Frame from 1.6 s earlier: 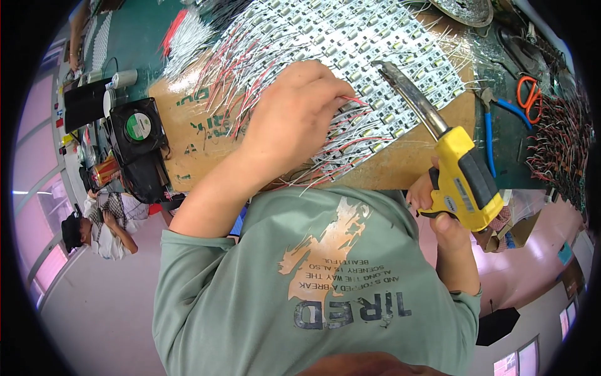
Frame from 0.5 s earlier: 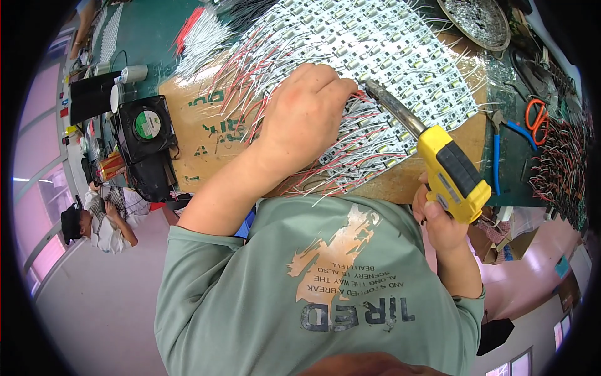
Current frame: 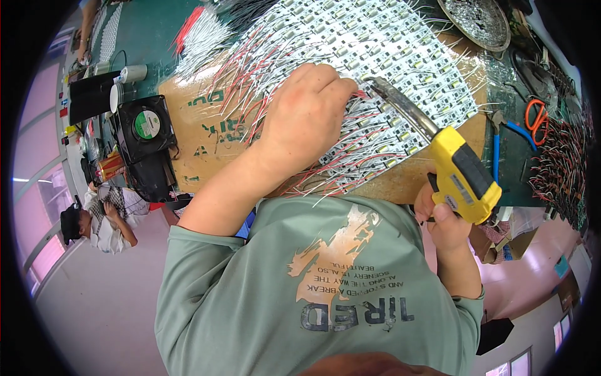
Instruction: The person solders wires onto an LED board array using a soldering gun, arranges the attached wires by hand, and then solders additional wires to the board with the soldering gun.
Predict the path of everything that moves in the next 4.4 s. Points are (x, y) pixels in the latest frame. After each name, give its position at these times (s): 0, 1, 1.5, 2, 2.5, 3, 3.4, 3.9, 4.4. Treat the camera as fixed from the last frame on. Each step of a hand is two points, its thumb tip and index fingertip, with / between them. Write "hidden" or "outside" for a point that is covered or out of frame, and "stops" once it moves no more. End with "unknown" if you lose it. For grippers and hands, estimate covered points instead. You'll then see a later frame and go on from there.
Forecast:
yellow soldering gun: (459, 169) (449, 156) (450, 154) (449, 154) (448, 154) (459, 154) (459, 153) (455, 145) (443, 133)
small bunch of red wires: (360, 94) (345, 81) (347, 80) (347, 82) (349, 85) (349, 85) (341, 84) (333, 65) (338, 70)
left hand: (343, 97)/(351, 89) (330, 84)/(339, 76) (330, 85)/(341, 75) (329, 87)/(343, 77) (330, 88)/(345, 78) (329, 88)/(342, 78) (322, 91)/(335, 80) (311, 66)/(321, 59) (322, 71)/(330, 65)
right hand: (430, 207)/(427, 165) (421, 195)/(419, 167) (423, 192)/(421, 154) (425, 191)/(423, 154) (420, 192)/(421, 158) (431, 193)/(426, 148) (432, 191)/(427, 147) (428, 182)/(425, 139) (420, 173)/(418, 137)

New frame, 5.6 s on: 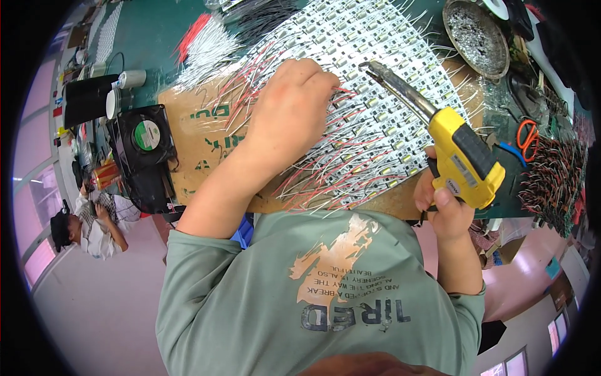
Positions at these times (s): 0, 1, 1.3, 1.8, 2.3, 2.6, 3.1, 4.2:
yellow soldering gun: (460, 152) (435, 135) (434, 134) (451, 135) (433, 113) (428, 115) stops
small bunch of red wires: (341, 90) (334, 78) (333, 78) (333, 77) (324, 66) stops
left hand: (327, 90)/(334, 83) (320, 82)/(326, 75) (320, 82)/(326, 74) (315, 83)/(325, 76) (309, 66)/(314, 63) stops
right hand: (434, 189)/(434, 144) (416, 177)/(414, 142) (414, 173)/(410, 146) (428, 173)/(420, 135) (415, 154)/(411, 115) (408, 158)/(405, 123) (407, 155)/(401, 132) (407, 155)/(403, 122)

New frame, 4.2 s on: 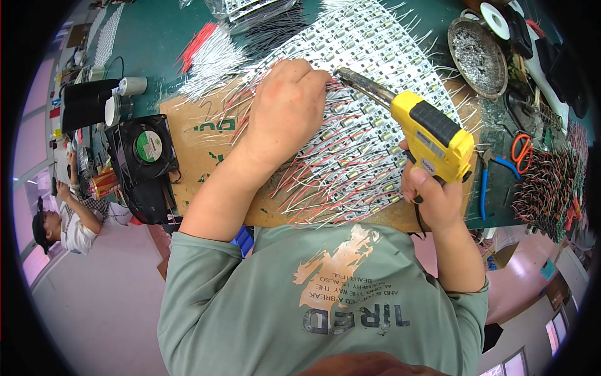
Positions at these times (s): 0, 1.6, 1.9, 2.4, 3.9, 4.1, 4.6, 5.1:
yellow soldering gun: (428, 133) (421, 114) (418, 114) (418, 113) (415, 112) (422, 113) (546, 164) (527, 104)
small bunch of red wires: (332, 83) (323, 72) stops
left hand: (319, 84)/(325, 79) (312, 74)/(317, 69) (311, 74)/(317, 69) (311, 74)/(318, 67) (311, 75)/(318, 68) (312, 76)/(318, 69) (308, 74)/(315, 68) (311, 72)/(314, 64)
right hand: (410, 173)/(406, 139) (407, 153)/(401, 122) (405, 155)/(398, 129) (402, 155)/(396, 136) (399, 154)/(394, 132) (407, 153)/(402, 122) (509, 160)/(515, 129) (504, 137)/(493, 97)

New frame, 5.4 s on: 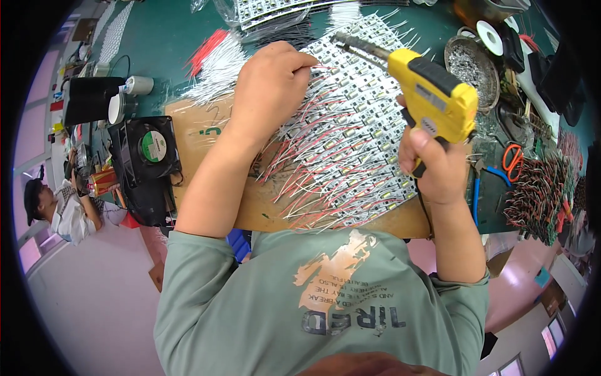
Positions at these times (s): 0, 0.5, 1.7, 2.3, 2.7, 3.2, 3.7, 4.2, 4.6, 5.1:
yellow soldering gun: (427, 92) (409, 108) (419, 104) (398, 89) (397, 89) (395, 89) (396, 88) (480, 138) (493, 191) (486, 192)
small bunch of red wires: (319, 65) (318, 73) (319, 74) (305, 60) (309, 63) (309, 63) (310, 63) (314, 64) (278, 35) (227, 33)
left hand: (304, 67)/(308, 61) (308, 72)/(315, 69) (309, 74)/(315, 71) (298, 61)/(300, 55) (301, 63)/(306, 59) (301, 64)/(306, 59) (302, 65)/(307, 61) (303, 67)/(307, 61) (273, 42)/(270, 35) (224, 25)/(221, 22)
right hand: (411, 135)/(405, 118) (398, 147)/(392, 121) (404, 138)/(395, 113) (384, 128)/(378, 115) (385, 127)/(378, 110) (381, 127)/(373, 114) (382, 124)/(376, 116) (458, 167)/(444, 133) (474, 211)/(469, 174) (463, 209)/(460, 172)

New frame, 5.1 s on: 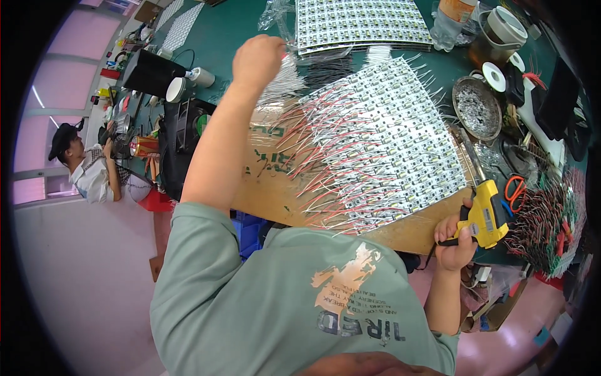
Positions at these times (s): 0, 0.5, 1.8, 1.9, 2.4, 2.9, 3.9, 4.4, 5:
yellow soldering gun: (485, 211) (488, 210) (501, 180) stops
thin metal rod: hidden hidden hidden hidden hidden hidden (444, 244) (432, 222) (415, 195)
left hand: (282, 47)/(280, 44) (265, 56)/(262, 47) (350, 123)/(350, 105) (350, 123)/(350, 105) (352, 125)/(351, 106) (360, 130)/(359, 110) stops
right hand: (464, 228)/(464, 197) (472, 225)/(466, 196) (494, 246)/(498, 240) (509, 247)/(512, 241) (559, 176)/(563, 169) (581, 195)/(584, 188) (451, 268)/(454, 261) (447, 238)/(451, 234) (430, 208)/(433, 204)

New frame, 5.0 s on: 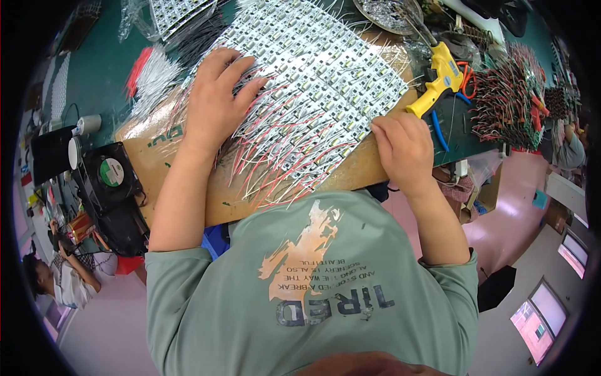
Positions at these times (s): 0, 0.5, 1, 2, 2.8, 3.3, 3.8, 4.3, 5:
thin metal rod: (355, 121) (365, 108) (359, 104) (298, 59) (292, 53) (266, 37) (274, 36) (248, 51) (525, 59)
left hand: (257, 81)/(250, 60) (260, 80)/(251, 60) (262, 81)/(253, 61) (265, 82)/(252, 50) (268, 83)/(246, 60) (269, 84)/(248, 66) (268, 84)/(247, 67) (265, 88)/(247, 70) (256, 84)/(238, 70)
right hand: (378, 129)/(380, 123) (394, 125)/(387, 113) (386, 125)/(384, 114) (331, 85)/(330, 82) (326, 68)/(324, 65) (291, 51)/(292, 50) (300, 43)/(300, 39) (281, 69)/(280, 65) (542, 87)/(541, 76)

